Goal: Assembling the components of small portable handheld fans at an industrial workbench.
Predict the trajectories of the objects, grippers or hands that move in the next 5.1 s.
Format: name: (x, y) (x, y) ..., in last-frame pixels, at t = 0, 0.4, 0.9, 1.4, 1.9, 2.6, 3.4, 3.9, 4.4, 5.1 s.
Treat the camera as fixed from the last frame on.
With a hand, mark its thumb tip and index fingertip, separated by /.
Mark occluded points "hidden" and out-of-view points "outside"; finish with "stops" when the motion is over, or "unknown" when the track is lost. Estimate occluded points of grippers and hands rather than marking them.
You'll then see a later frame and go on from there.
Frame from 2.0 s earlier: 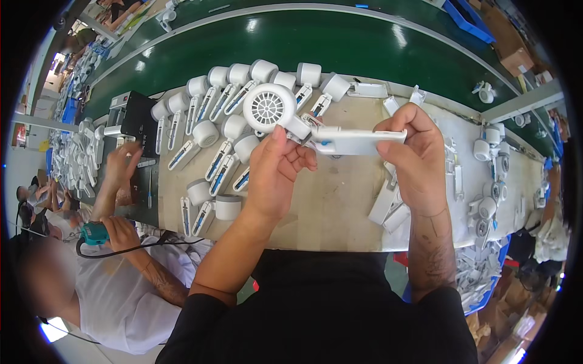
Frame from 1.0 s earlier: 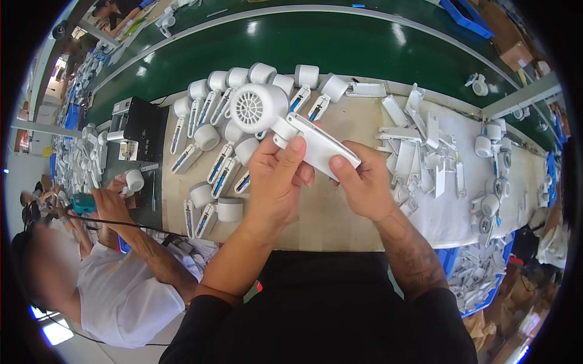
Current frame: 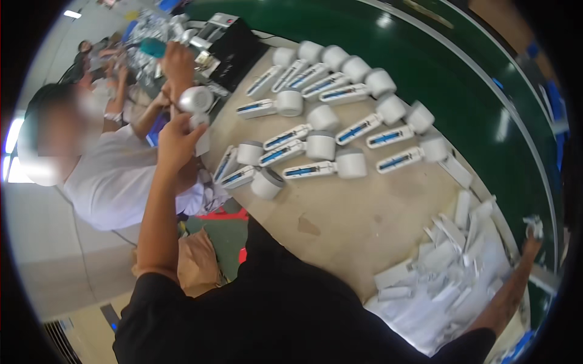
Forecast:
white handheld fan: (196, 103) (253, 60) (113, 94) stops
white handheld fan: (534, 227) (542, 236) (426, 158) (344, 114) (346, 115) (269, 105) (311, 100) (276, 109) (191, 137) (287, 111)
white plastic handle cover: hidden hidden hidden hidden hidden hidden hidden hidden (375, 123) (327, 161)
left hand: (205, 129)/(196, 124) (256, 79)/(247, 72) (210, 94)/(239, 94) (302, 135)/(310, 119) (322, 141)/(329, 136) (285, 124)/(310, 133) (309, 141)/(318, 130) (292, 143)/(310, 135) (217, 153)/(216, 136) (280, 120)/(315, 126)
right hand: (533, 225)/(536, 225) (541, 238)/(544, 240) (453, 178)/(442, 110) (357, 114)/(360, 79) (356, 121)/(354, 74) (327, 97)/(328, 84) (330, 81)/(314, 56) (277, 99)/(272, 88) (363, 126)/(373, 120) (357, 175)/(342, 173)

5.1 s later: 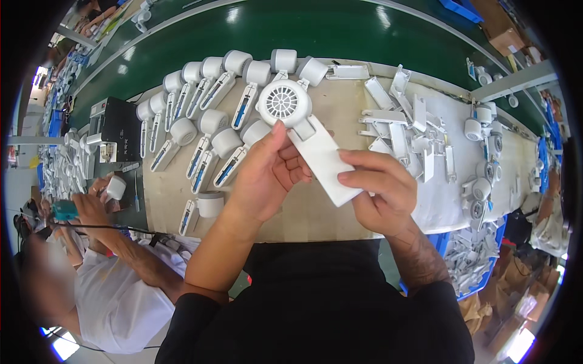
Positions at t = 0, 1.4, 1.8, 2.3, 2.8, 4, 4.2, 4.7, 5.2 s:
white handheld fan: (288, 111) (134, 151) stops
white handheld fan: (473, 129) (473, 129) (466, 117) (490, 110) (367, 80) (311, 98) (228, 71) (227, 79) (228, 89)
white plastic handle cover: hidden hidden hidden hidden hidden (329, 165) (329, 165) (329, 128) (277, 128)
left hand: (279, 121)/(314, 127) (135, 172)/(125, 160) (115, 145)/(112, 138) (234, 98)/(246, 84) (300, 88)/(332, 100) (289, 113)/(306, 117) (228, 85)/(258, 83) (248, 94)/(262, 84) (243, 99)/(268, 88)
right hand: (358, 176)/(344, 174) (459, 150)/(460, 151) (443, 121)/(448, 101) (454, 101)/(464, 74) (376, 87)/(370, 52) (311, 101)/(310, 78) (323, 144)/(344, 129) (333, 142)/(342, 123) (293, 128)/(290, 116)

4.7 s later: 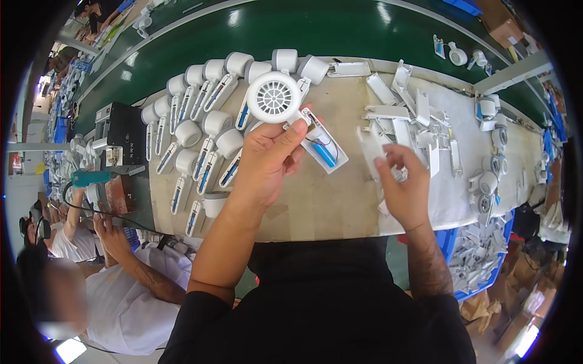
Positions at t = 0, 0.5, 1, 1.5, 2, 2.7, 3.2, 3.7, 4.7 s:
white handheld fan: (281, 106) (285, 114) (265, 119) (121, 189) (146, 187) (151, 192) stops
white handheld fan: hidden (499, 164) (499, 164) (499, 164) (492, 156) (445, 111) (362, 158) (377, 152) (380, 127)
white plastic handle cover: (374, 153) (329, 152) (321, 158) hidden hidden hidden hidden hidden hidden
left hand: (298, 121)/(310, 112) (295, 126)/(316, 116) (298, 142)/(306, 125) (131, 204)/(122, 201) (144, 197)/(139, 195) (386, 175)/(373, 100) (318, 155)/(330, 121) (308, 119)/(329, 123) (330, 143)/(343, 132)
right hand: (378, 167)/(386, 148) (342, 153)/(338, 142) (316, 181)/(321, 174) (473, 169)/(477, 169) (481, 158)/(495, 153) (456, 109)/(432, 72) (385, 134)/(357, 115) (365, 166)/(375, 122) (375, 145)/(375, 75)

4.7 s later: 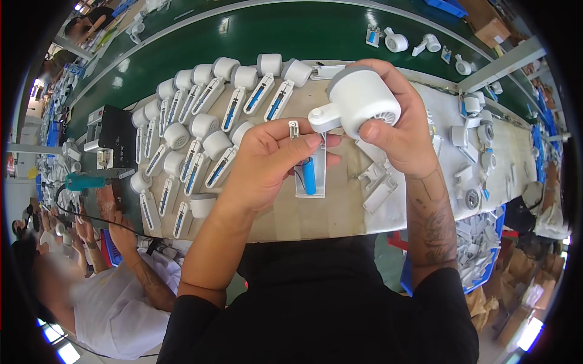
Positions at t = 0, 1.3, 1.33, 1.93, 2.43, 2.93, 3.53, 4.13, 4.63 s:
white handheld fan: (353, 107) (323, 114) (322, 116) (301, 104) (315, 114) (266, 102) (249, 110) (253, 107) (241, 103)
white plastic handle cover: hidden hidden hidden hidden hidden hidden (375, 135) (306, 131) (300, 133)
left hand: (314, 134)/(326, 126) (311, 148)/(318, 137) (313, 153)/(318, 142) (300, 145)/(303, 134) (316, 156)/(315, 144) (266, 119)/(291, 124) (264, 122)/(279, 118) (256, 118)/(286, 105) (275, 119)/(280, 111)
right hand: (355, 131)/(354, 70) (332, 120)/(309, 74) (325, 122)/(306, 78) (295, 119)/(285, 77) (312, 131)/(295, 89) (306, 91)/(309, 75) (373, 145)/(375, 122) (322, 141)/(322, 138) (308, 141)/(312, 143)

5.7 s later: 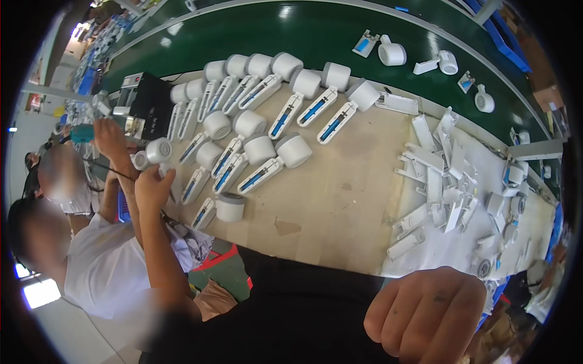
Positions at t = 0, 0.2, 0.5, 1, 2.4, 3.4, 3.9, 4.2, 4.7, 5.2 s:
white handheld fan: (159, 154) (171, 158) (172, 156) (172, 156) (172, 156) (172, 156) hidden hidden hidden hidden
white handheld fan: (388, 52) (388, 52) (385, 50) (425, 86) (398, 181) (307, 135) (283, 140) (248, 146) (206, 144) (227, 141)
white plastic handle cover: hidden hidden hidden hidden hidden (364, 172) (343, 173) (300, 174) (250, 165) (269, 163)
left hand: (172, 171)/(162, 171) (179, 175)/(170, 172) (172, 175)/(165, 172) (290, 117)/(299, 90) (381, 222)/(387, 212) (311, 145)/(339, 154) (314, 163)/(321, 159) (268, 164)/(281, 158) (222, 167)/(239, 134) (237, 149)/(262, 137)
right hand: outside (463, 338)/(433, 315) (380, 58)/(404, 49) (437, 86)/(430, 61) (408, 170)/(393, 141) (371, 189)/(371, 145) (352, 181)/(347, 183) (296, 188)/(302, 190) (250, 183)/(278, 171) (274, 177)/(291, 174)

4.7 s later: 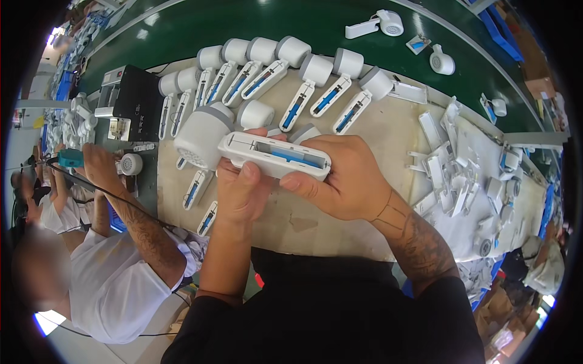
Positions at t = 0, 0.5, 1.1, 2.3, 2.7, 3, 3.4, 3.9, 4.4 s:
white handheld fan: (223, 143) (251, 140) (128, 144) (160, 225) (160, 225) (160, 225) hidden hidden hidden
white handheld fan: (385, 24) (385, 24) (365, 14) (462, 203) (493, 230) (487, 234) (471, 246) (489, 229) (500, 234)
white plastic handle cover: (276, 164) (294, 160) hidden hidden hidden hidden hidden hidden hidden
left hand: (243, 168)/(255, 128) (258, 146)/(281, 131) (145, 167)/(136, 173) (409, 208)/(380, 147) (378, 175)/(402, 163) (405, 190)/(409, 177) (412, 221)/(411, 206) (377, 190)/(400, 177) (398, 191)/(404, 166)
right hand: (282, 186)/(307, 169) (306, 176)/(320, 171) (371, 24)/outside (445, 142)/(432, 103) (488, 158)/(461, 100) (486, 164)/(460, 103) (451, 185)/(418, 135) (448, 172)/(440, 113) (485, 157)/(461, 106)

